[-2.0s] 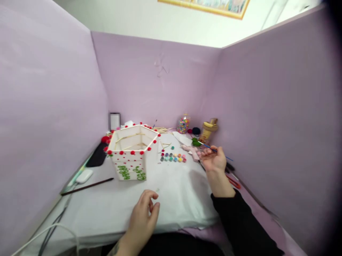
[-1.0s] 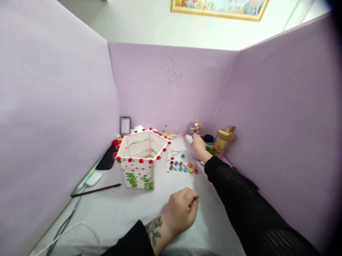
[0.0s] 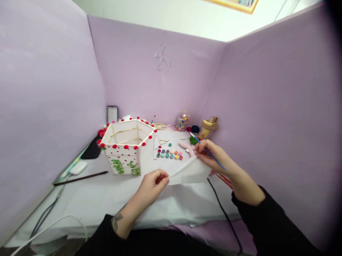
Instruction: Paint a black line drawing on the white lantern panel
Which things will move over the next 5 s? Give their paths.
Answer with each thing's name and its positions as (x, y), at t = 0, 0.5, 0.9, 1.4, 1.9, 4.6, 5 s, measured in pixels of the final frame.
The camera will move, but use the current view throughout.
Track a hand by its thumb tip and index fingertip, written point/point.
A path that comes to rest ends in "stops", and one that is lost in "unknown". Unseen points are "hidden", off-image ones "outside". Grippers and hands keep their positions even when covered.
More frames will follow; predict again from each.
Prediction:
blue paintbrush: (207, 151) (222, 175) (188, 190) (198, 184) (193, 192) (191, 146) (184, 154)
white tissue: (188, 171) (180, 193) (174, 175) (176, 181) (177, 176) (173, 184) (177, 181)
drinking cup with tan and yellow flip lid: (208, 128) (208, 128) (208, 128) (208, 128) (208, 128) (183, 161) (178, 168)
left hand: (168, 179)/(168, 181) (165, 189)/(160, 193) (169, 180)/(163, 185) (171, 182)/(165, 189) (174, 182)/(171, 182) (163, 176)/(164, 167) (187, 184)/(176, 164)
right hand: (196, 154)/(201, 155) (218, 169)/(204, 172) (187, 186)/(185, 186) (197, 183)/(190, 175) (180, 187)/(183, 176) (179, 149)/(180, 149) (173, 153)/(171, 155)

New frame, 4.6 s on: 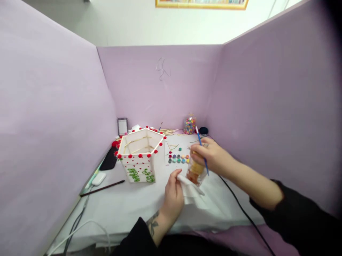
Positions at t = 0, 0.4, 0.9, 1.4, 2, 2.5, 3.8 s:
blue paintbrush: (203, 150) (197, 158) (216, 142) (210, 184) (209, 164) (203, 169) (216, 130)
white tissue: (190, 190) (193, 187) (196, 193) (183, 198) (178, 191) (179, 190) (178, 181)
drinking cup with tan and yellow flip lid: (197, 166) (193, 174) (195, 168) (195, 170) (190, 162) (187, 166) (198, 130)
left hand: (178, 182)/(178, 173) (204, 189)/(190, 169) (198, 185)/(186, 167) (178, 185)/(170, 177) (178, 181)/(177, 179) (178, 175)/(178, 172) (172, 177)/(175, 169)
right hand: (191, 153)/(192, 154) (186, 158)/(184, 160) (210, 137)/(206, 137) (191, 184)/(206, 182) (193, 171)/(196, 165) (196, 173)/(191, 168) (194, 140)/(205, 132)

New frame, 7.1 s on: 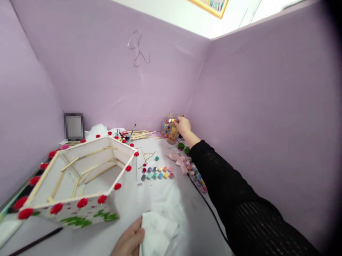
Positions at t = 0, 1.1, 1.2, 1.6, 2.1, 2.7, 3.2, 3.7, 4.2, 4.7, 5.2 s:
blue paintbrush: hidden (178, 225) (177, 225) (174, 232) (186, 246) (174, 239) (177, 246) (182, 248) (178, 244) (175, 243) (178, 242)
white tissue: hidden (156, 247) (155, 248) (151, 246) (143, 235) outside (149, 243) (149, 254) outside (146, 253) outside
right hand: (173, 115)/(175, 115) (177, 229)/(177, 223) (176, 229)/(176, 223) (171, 237)/(171, 232) (185, 250)/(187, 246) (179, 245)/(174, 236) (171, 250)/(176, 248) (185, 254)/(182, 242) (180, 250)/(177, 239) (173, 246)/(172, 239) (176, 244)/(176, 240)

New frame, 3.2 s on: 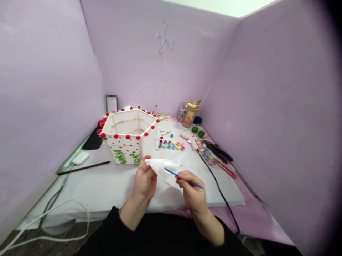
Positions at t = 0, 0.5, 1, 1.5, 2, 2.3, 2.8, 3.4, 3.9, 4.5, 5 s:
white tissue: (163, 169) (163, 173) (164, 173) (161, 171) (160, 175) (160, 175) (162, 175) (161, 170) (164, 176) (167, 177) (164, 176)
left hand: (158, 165)/(150, 158) (162, 168)/(154, 161) (160, 168)/(151, 160) (158, 164)/(145, 160) (158, 164)/(147, 150) (157, 164)/(146, 149) (163, 165)/(158, 160) (162, 162)/(157, 160) (165, 165)/(158, 162) (166, 165)/(161, 164) (164, 165)/(159, 162)
right hand: (177, 179)/(180, 178) (185, 174)/(184, 173) (182, 173)/(181, 173) (178, 175)/(178, 174) (180, 176)/(180, 174) (183, 178)/(182, 176) (187, 176)/(182, 174) (188, 179)/(184, 178) (186, 177)/(183, 175) (186, 177)/(182, 177) (189, 172)/(191, 177)

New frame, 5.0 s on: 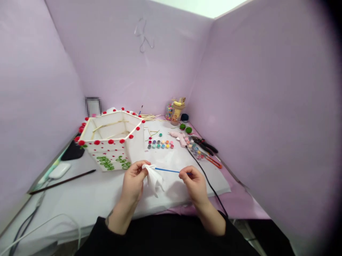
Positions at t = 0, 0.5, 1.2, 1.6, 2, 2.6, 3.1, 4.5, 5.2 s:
blue paintbrush: (171, 171) (179, 168) (183, 169) (185, 171) (178, 171) (179, 168) (177, 171) (177, 174) (180, 171)
white tissue: (154, 178) (160, 170) (170, 174) (170, 171) (164, 172) (168, 174) (171, 176) (163, 179) (158, 168)
left hand: (152, 167)/(147, 164) (158, 161)/(152, 159) (167, 162)/(162, 160) (167, 160)/(163, 161) (165, 159)/(159, 161) (167, 161)/(161, 161) (166, 161)/(161, 163) (165, 166)/(157, 166) (156, 159)/(148, 158)
right hand: (178, 170)/(181, 175) (188, 170)/(190, 174) (193, 169)/(193, 177) (191, 170)/(191, 176) (187, 174)/(188, 179) (188, 169)/(187, 178) (184, 171)/(185, 180) (183, 177)/(187, 178) (188, 174)/(191, 181)

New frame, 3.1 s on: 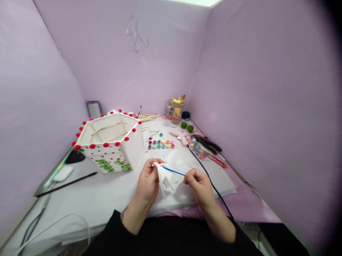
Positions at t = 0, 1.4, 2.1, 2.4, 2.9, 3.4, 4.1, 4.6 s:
blue paintbrush: (176, 172) (177, 175) (180, 172) (182, 170) (179, 170) (185, 170) (176, 171) (173, 175)
white tissue: (168, 178) (160, 182) (155, 171) (162, 171) (160, 166) (162, 169) (167, 170) (158, 173)
left hand: (162, 164)/(159, 165) (161, 168)/(154, 169) (152, 162)/(145, 160) (157, 162)/(149, 162) (155, 167)/(152, 156) (164, 168)/(160, 159) (163, 167)/(160, 157) (161, 167)/(156, 163)
right hand: (184, 173)/(185, 182) (183, 178)/(187, 180) (187, 176)/(192, 182) (190, 175)/(194, 182) (185, 173)/(190, 181) (190, 174)/(195, 181) (181, 174)/(188, 181) (178, 179)/(184, 184)

